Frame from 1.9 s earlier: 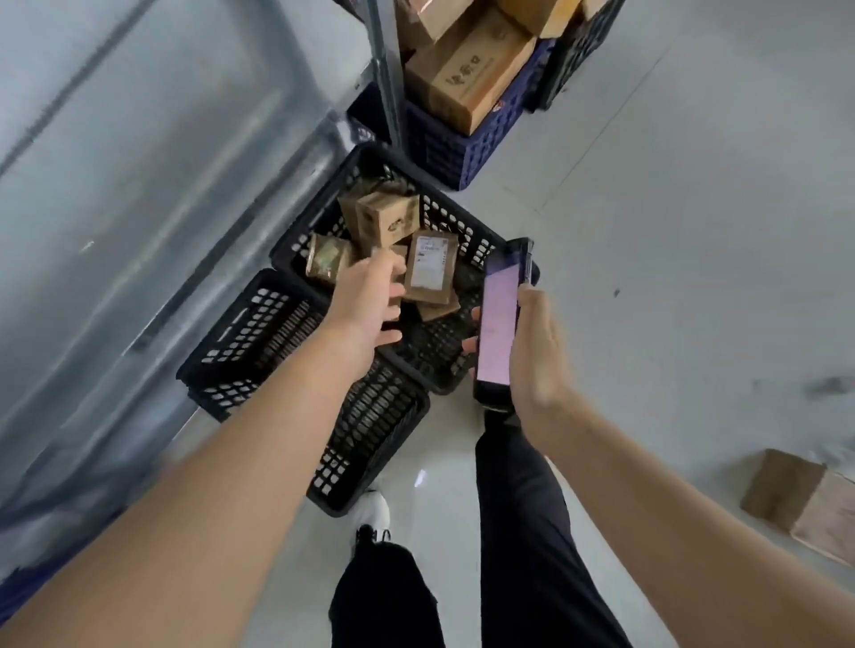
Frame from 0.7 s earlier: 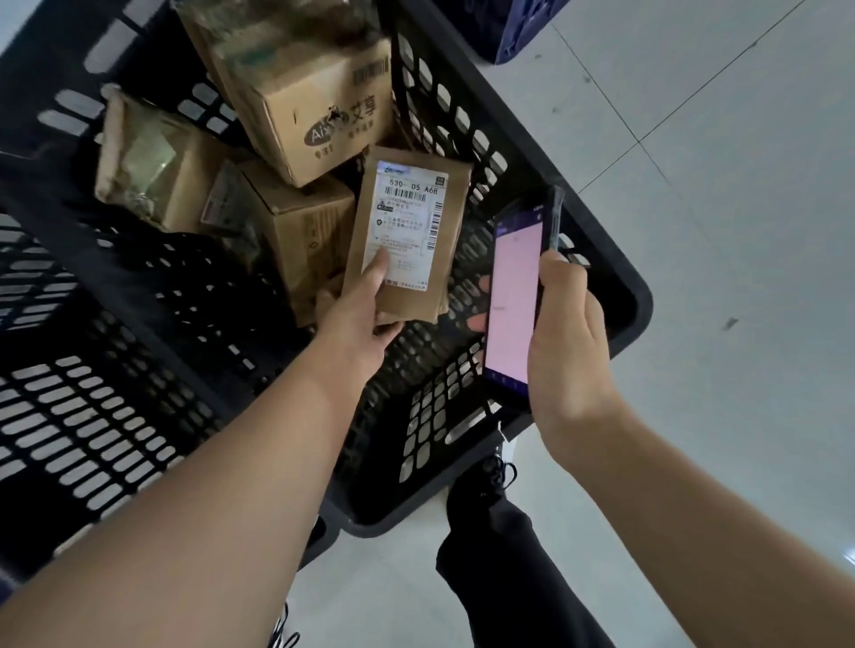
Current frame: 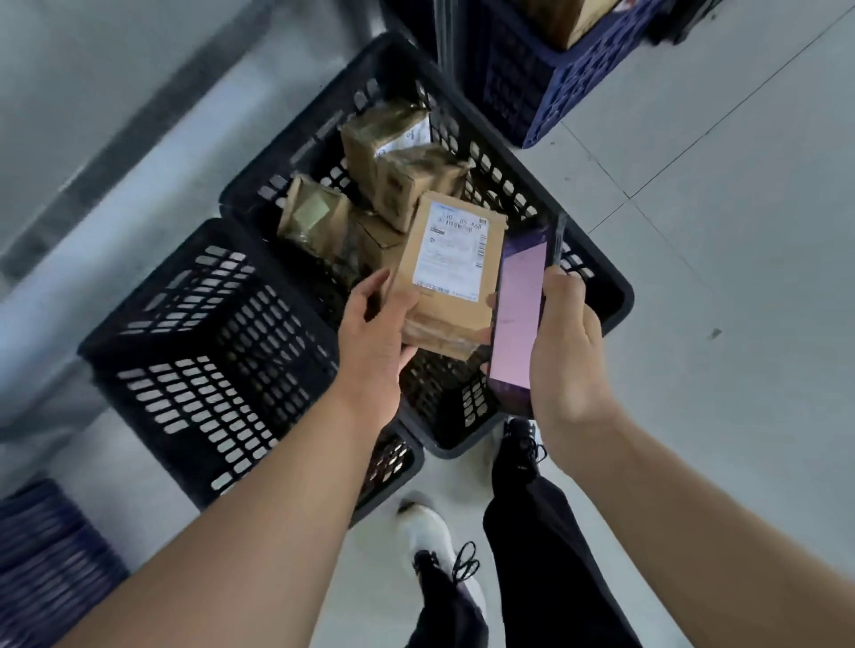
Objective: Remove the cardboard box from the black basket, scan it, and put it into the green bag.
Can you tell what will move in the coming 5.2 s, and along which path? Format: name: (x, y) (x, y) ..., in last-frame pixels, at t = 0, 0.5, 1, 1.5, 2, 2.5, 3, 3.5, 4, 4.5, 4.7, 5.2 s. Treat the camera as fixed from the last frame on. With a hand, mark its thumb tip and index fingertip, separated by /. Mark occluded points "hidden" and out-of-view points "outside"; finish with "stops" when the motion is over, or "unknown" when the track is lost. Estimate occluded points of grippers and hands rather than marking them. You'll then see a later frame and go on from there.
flat cardboard box with white and blue label: (448, 271) (241, 178) hidden hidden hidden hidden hidden hidden hidden hidden hidden hidden
left hand: (417, 290)/(396, 272) (22, 386)/outside unknown

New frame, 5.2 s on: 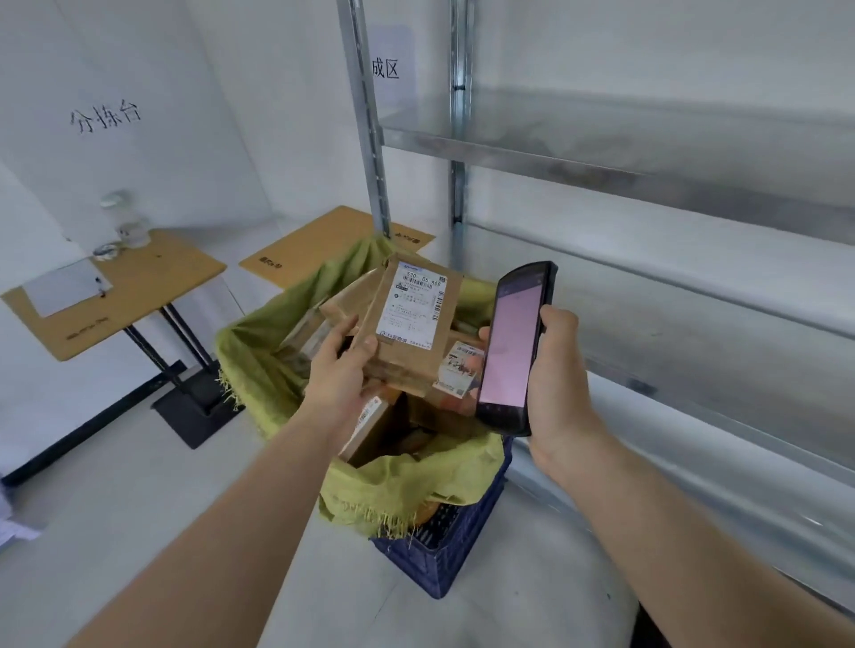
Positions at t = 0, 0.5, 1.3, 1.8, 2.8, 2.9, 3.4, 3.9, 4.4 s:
black handheld scanner: (513, 347) (469, 319) (486, 373) outside outside outside outside outside outside
left hand: (373, 344)/(358, 319) (364, 312)/(365, 303) (426, 278)/(432, 299) (805, 559)/(790, 536) outside outside outside outside outside
right hand: (541, 306)/(491, 320) (487, 289)/(463, 305) (523, 356)/(471, 358) outside outside outside outside outside outside

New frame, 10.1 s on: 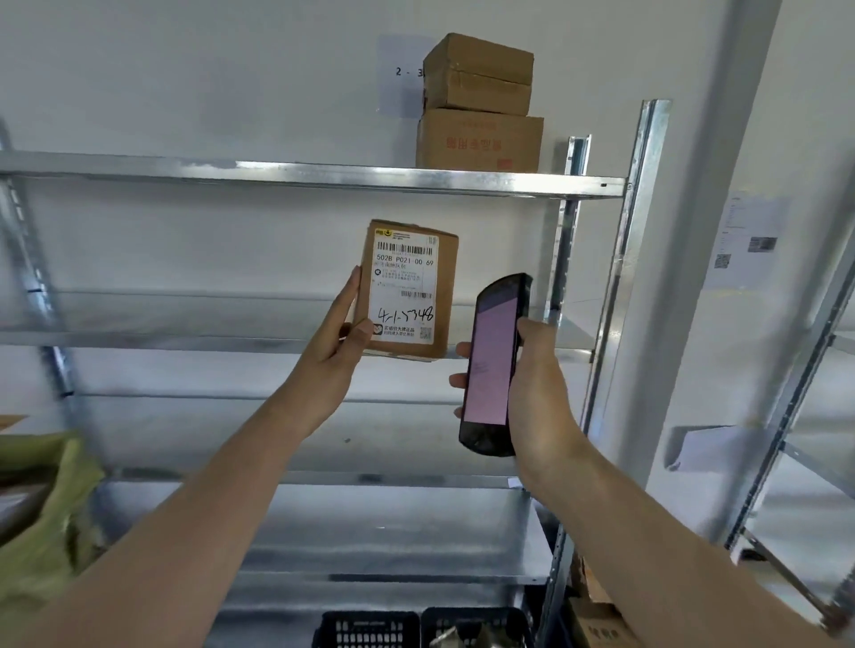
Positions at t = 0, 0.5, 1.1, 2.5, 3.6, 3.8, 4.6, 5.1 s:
black handheld scanner: (492, 363) (153, 387) outside outside outside outside outside outside
cardboard box with yellow-cornered label marked 4-1-5748: (406, 290) (79, 319) outside outside hidden hidden hidden hidden
left hand: (369, 318)/(360, 265) (38, 350)/(14, 298) outside outside (85, 551)/(122, 543) (174, 551)/(213, 549) (427, 570)/(434, 578) (486, 623)/(490, 629)
right hand: (522, 324)/(473, 332) (177, 346)/(141, 351) outside outside (92, 637)/(103, 637) (200, 640)/(211, 631) (464, 645)/(448, 643) outside

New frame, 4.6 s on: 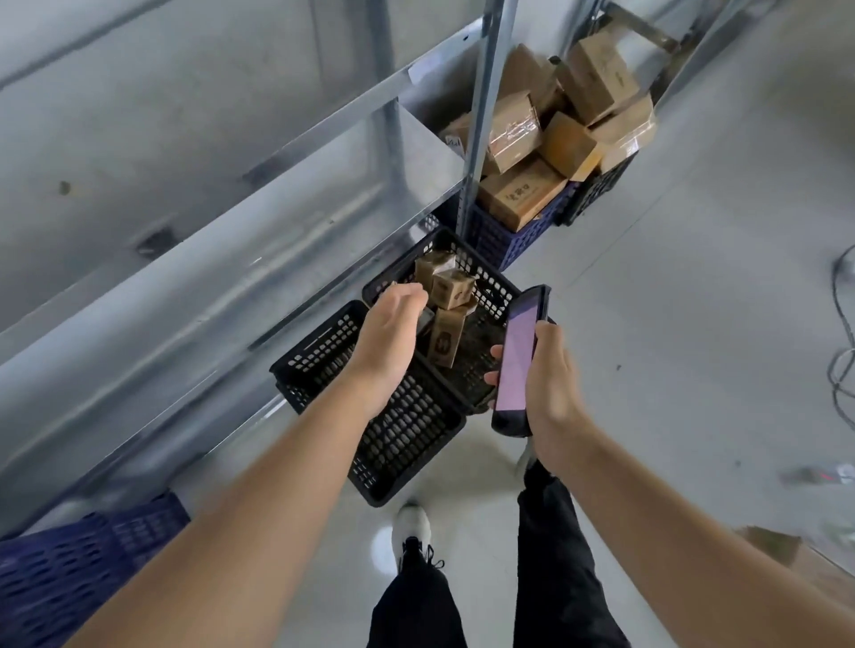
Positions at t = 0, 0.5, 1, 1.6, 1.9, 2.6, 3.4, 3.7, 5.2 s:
black handheld scanner: (518, 359) (514, 288) (497, 301) (502, 313) (492, 301) (443, 306) (553, 341) hidden hidden
long cardboard box with label marked 7786: (446, 335) (446, 335) (446, 335) (448, 334) (449, 320) (410, 286) (368, 189) hidden hidden
left hand: (422, 290)/(426, 288) (457, 267)/(459, 268) (457, 294)/(442, 295) (470, 331)/(436, 319) (459, 335)/(441, 296) (377, 281)/(381, 274) (344, 330)/(269, 233) unknown
right hand: (535, 335)/(504, 344) (522, 268)/(506, 281) (499, 287)/(489, 297) (504, 297)/(493, 308) (496, 284)/(484, 294) (451, 286)/(432, 305) (624, 280)/(513, 324) unknown

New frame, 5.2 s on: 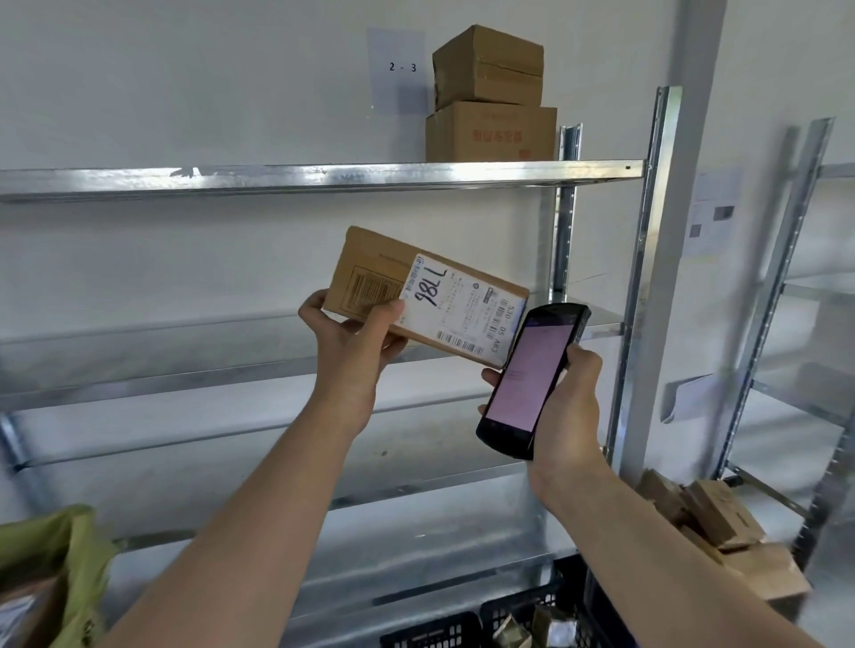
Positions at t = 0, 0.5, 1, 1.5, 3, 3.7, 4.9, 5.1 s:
black handheld scanner: (530, 379) (564, 364) (590, 370) (571, 437) (440, 483) outside outside outside
long cardboard box with label marked 7786: (427, 297) (443, 319) (455, 320) (463, 296) (320, 369) outside outside outside
left hand: (400, 304)/(351, 295) (380, 328)/(334, 265) (395, 339)/(374, 266) (410, 314)/(399, 242) (255, 424)/(199, 353) outside outside outside
right hand: (562, 346)/(522, 334) (598, 336)/(556, 330) (633, 333)/(579, 331) (591, 368)/(523, 394) (497, 413)/(408, 408) outside outside outside

